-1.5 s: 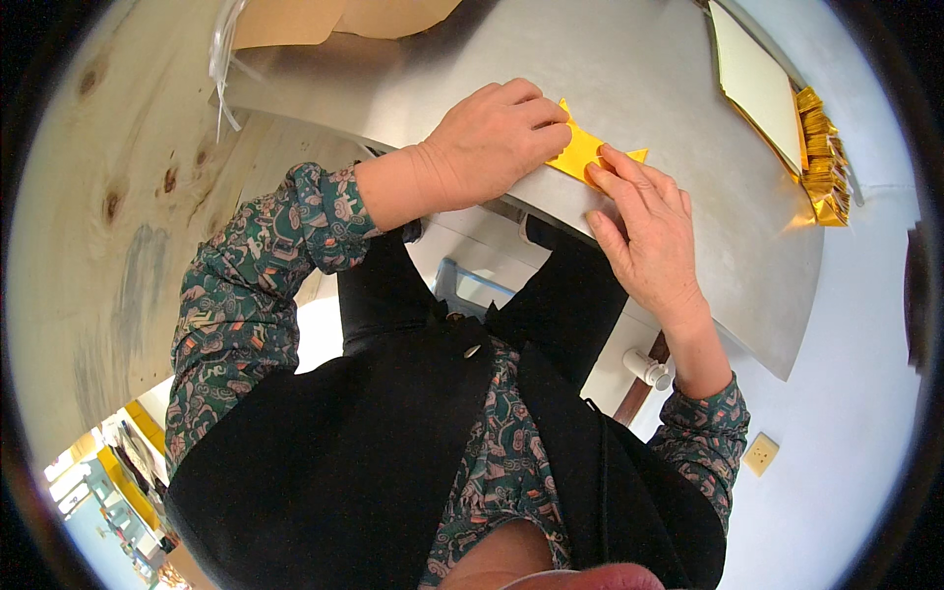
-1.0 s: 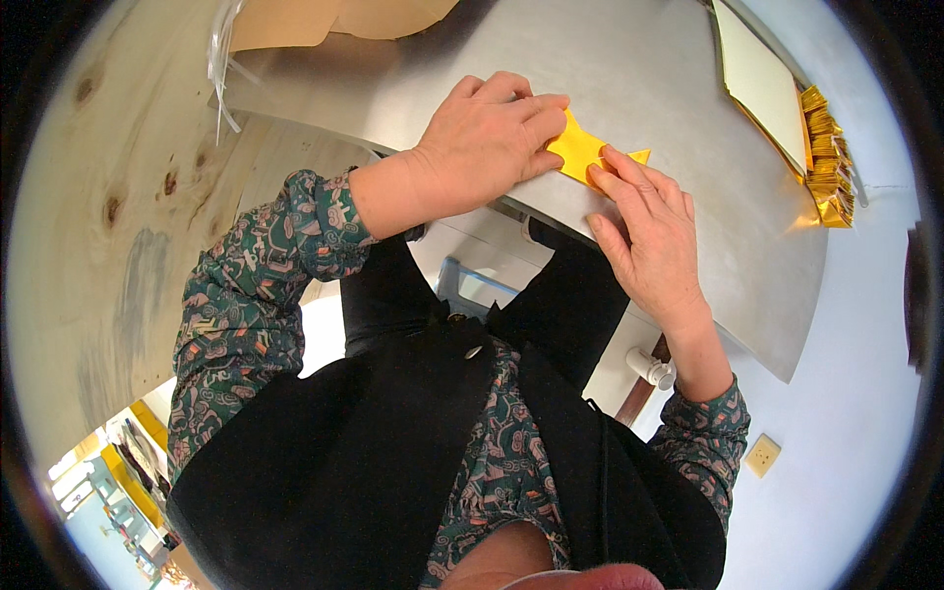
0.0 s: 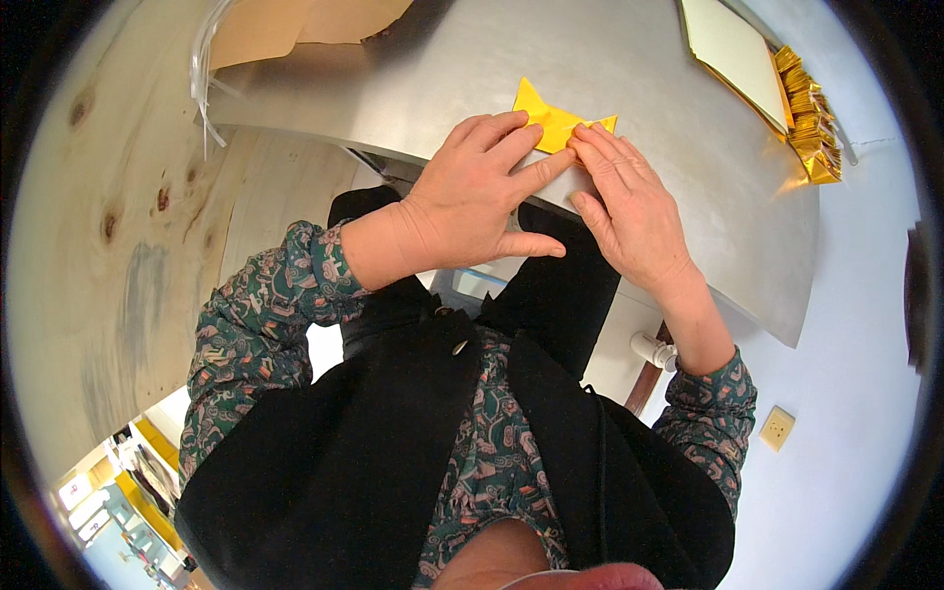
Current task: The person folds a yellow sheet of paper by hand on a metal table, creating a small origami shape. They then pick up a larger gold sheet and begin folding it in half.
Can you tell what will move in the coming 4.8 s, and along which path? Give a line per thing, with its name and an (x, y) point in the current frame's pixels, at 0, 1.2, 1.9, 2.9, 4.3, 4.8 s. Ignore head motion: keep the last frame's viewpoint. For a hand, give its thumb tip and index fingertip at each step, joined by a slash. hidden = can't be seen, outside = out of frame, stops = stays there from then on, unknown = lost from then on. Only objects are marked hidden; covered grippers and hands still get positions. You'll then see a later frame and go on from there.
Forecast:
small folded gold paper origami: (558, 128) (562, 151) (568, 138) (565, 147) (558, 184) (560, 192)
left hand: (555, 246)/(573, 149) (518, 174)/(516, 147) (558, 171)/(552, 119) (528, 139)/(549, 131) (542, 162)/(555, 150) (518, 221)/(545, 176)
right hand: (575, 194)/(578, 140) (639, 135)/(642, 97) (609, 183)/(603, 156) (592, 198)/(589, 193) (555, 232)/(569, 211) (602, 252)/(617, 244)

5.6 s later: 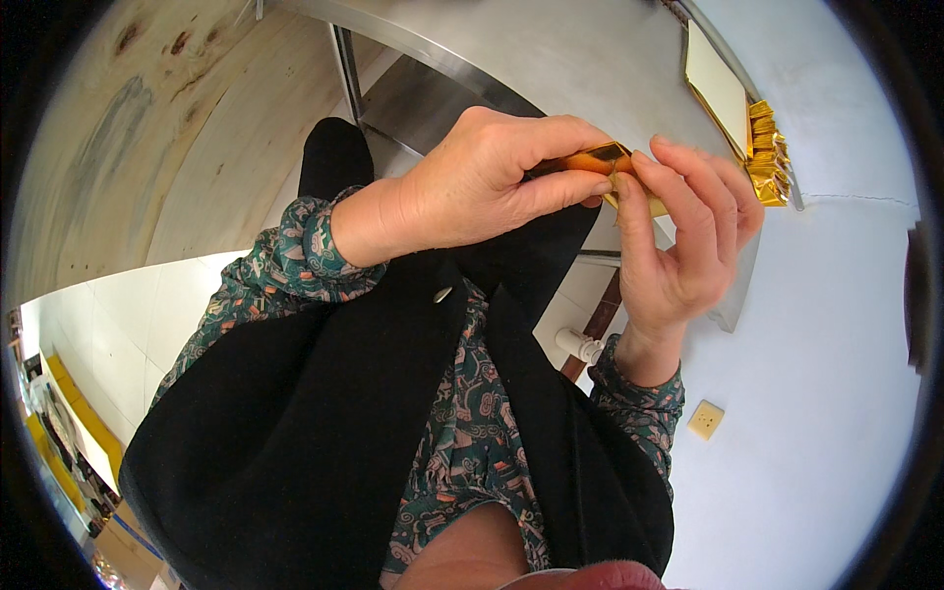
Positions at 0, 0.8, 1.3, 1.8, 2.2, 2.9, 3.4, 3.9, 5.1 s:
small folded gold paper origami: (617, 168) (612, 184) (616, 194) (613, 196) (609, 196) (609, 211) (603, 209) (601, 203) (594, 165)
left hand: (595, 196)/(612, 147) (599, 200)/(611, 172) (599, 208)/(603, 184) (601, 214)/(598, 193) (599, 217)/(599, 198) (581, 182)/(551, 191) (591, 186)/(556, 218) (590, 182)/(561, 215) (567, 160)/(530, 173)
right hand: (622, 173)/(636, 161) (612, 180)/(628, 174) (610, 185)/(617, 161) (612, 185)/(616, 170) (615, 187)/(612, 174) (607, 161)/(606, 159) (604, 147)/(596, 147) (598, 150)/(592, 150) (581, 167)/(586, 141)

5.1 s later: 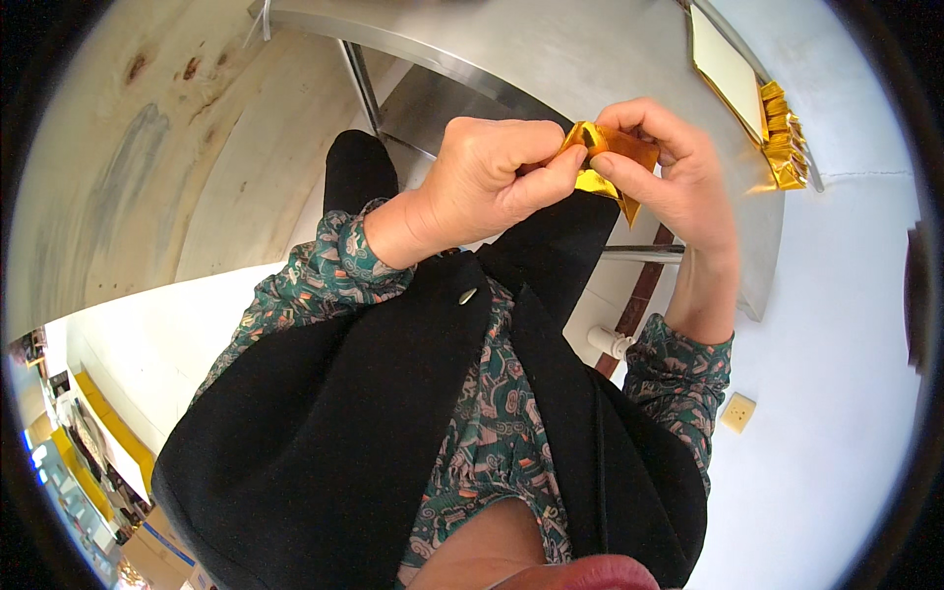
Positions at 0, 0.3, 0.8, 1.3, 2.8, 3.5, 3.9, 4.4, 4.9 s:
small folded gold paper origami: (608, 159) (608, 160) (613, 177) (622, 190) (606, 202) (610, 109) (611, 114) (607, 118) (609, 122)
left hand: (581, 156)/(546, 172) (581, 159)/(544, 177) (591, 167)/(547, 188) (588, 198)/(547, 190) (603, 168)/(593, 178) (544, 58)/(562, 85) (583, 152)/(603, 117) (576, 178)/(600, 125) (591, 211)/(616, 134)
right hand: (595, 163)/(598, 136) (596, 165)/(598, 143) (598, 151)/(598, 149) (609, 171)/(621, 166) (609, 172)/(624, 179) (640, 119)/(644, 110) (634, 141)/(647, 112) (608, 179)/(616, 138) (614, 177)/(623, 144)

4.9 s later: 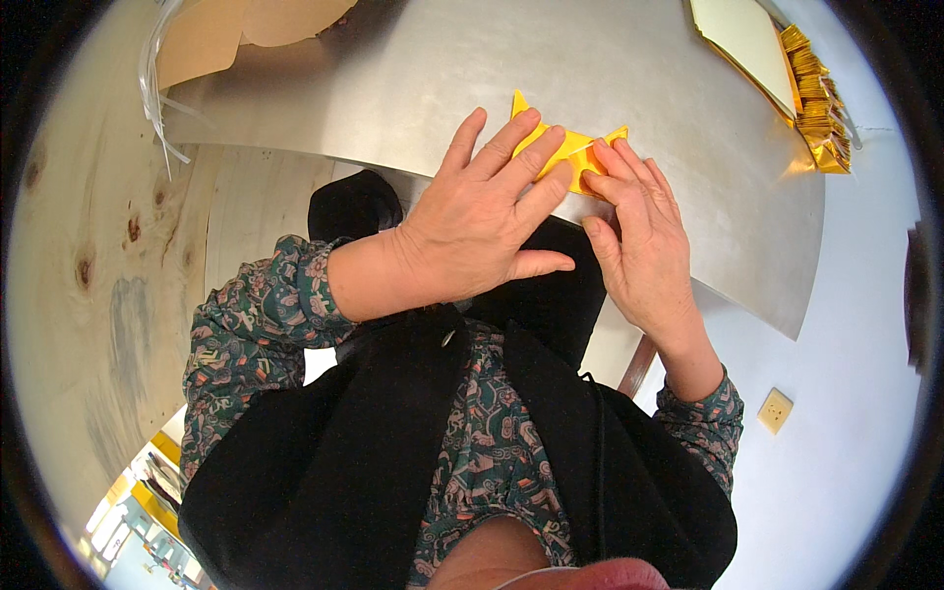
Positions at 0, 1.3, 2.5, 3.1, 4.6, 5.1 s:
small folded gold paper origami: (571, 149) (567, 160) (586, 169) (581, 166) (563, 168) (560, 159)
left hand: (558, 265)/(579, 167) (562, 253)/(592, 185) (586, 286)/(613, 200) (565, 278)/(611, 195) (546, 207)/(524, 140) (539, 128)/(523, 71)
right hand: (585, 218)/(592, 174) (628, 229)/(615, 194) (629, 231)/(630, 168) (635, 191)/(629, 135) (591, 224)/(588, 171) (585, 211)/(580, 160)

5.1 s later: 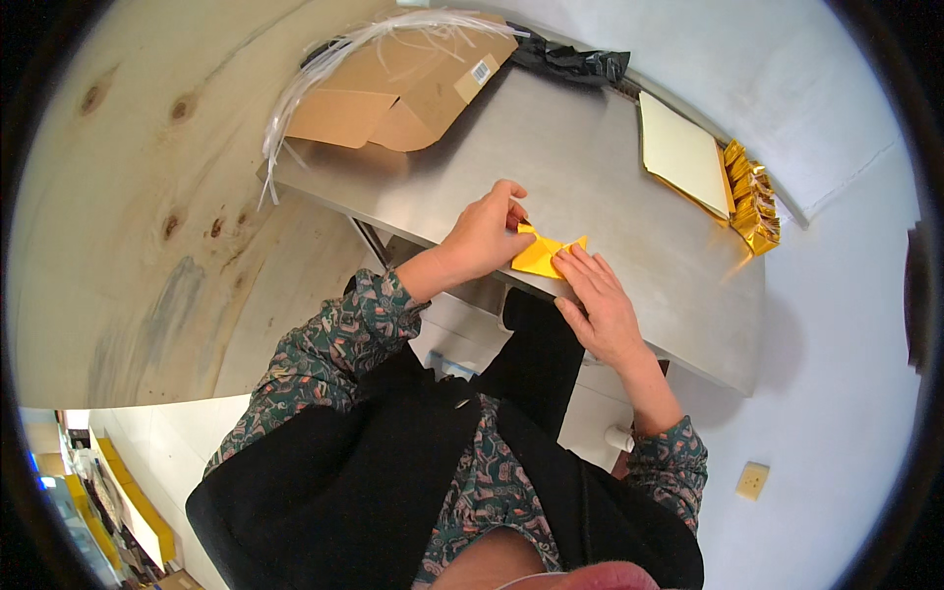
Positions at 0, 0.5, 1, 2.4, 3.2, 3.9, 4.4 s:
small folded gold paper origami: (544, 255) (584, 188) (578, 97) (544, 99) (537, 76) stops
left hand: (530, 237)/(523, 194) (567, 151)/(561, 119) (540, 116)/(538, 116) (521, 106)/(520, 100) (525, 111)/(518, 105) (524, 114)/(520, 106) (516, 107)/(518, 102)
right hand: (560, 301)/(557, 259) (610, 206)/(604, 193) (590, 111)/(590, 113) (565, 101)/(563, 98) (566, 90)/(568, 89) (672, 197)/(678, 171) (677, 189)/(678, 182)

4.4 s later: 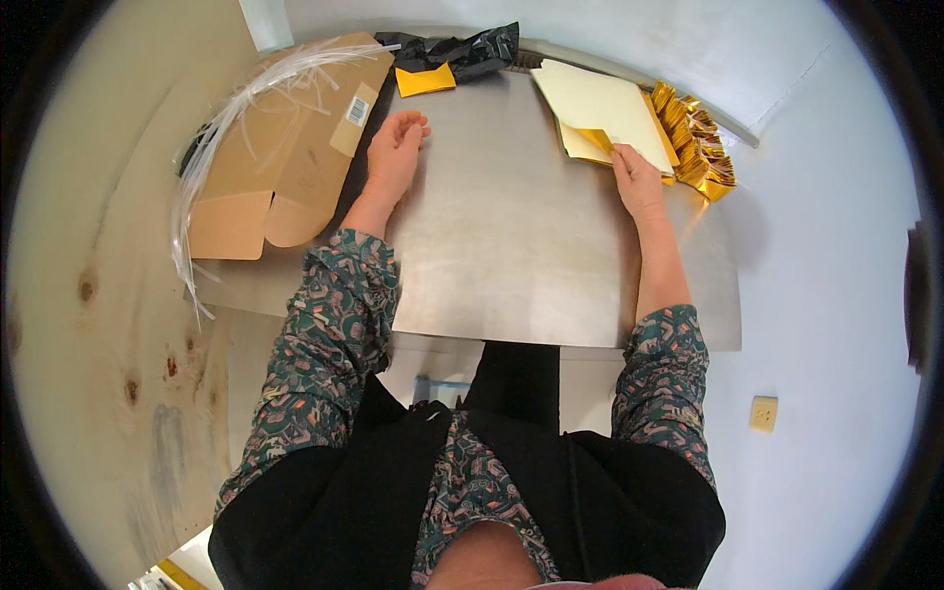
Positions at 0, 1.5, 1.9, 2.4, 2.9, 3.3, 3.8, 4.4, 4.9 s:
large gold foil sheet with cream back: (605, 114) (509, 313) (525, 322) (529, 324) (524, 328) (525, 329) (523, 329) (605, 235) (614, 219)
left hand: (418, 125)/(419, 117) (540, 263)/(540, 257) (570, 278)/(568, 272) (568, 280)/(559, 276) (565, 286)/(553, 284) (566, 287)/(556, 284) (561, 291)/(553, 285) (518, 214)/(519, 209) (524, 175)/(527, 177)
right hand: (612, 155)/(612, 146) (616, 296)/(619, 290) (621, 273)/(625, 272) (620, 259)/(620, 250) (618, 259)/(616, 253) (619, 259)/(616, 252) (620, 255)/(618, 251) (727, 229)/(721, 224) (735, 227)/(729, 222)

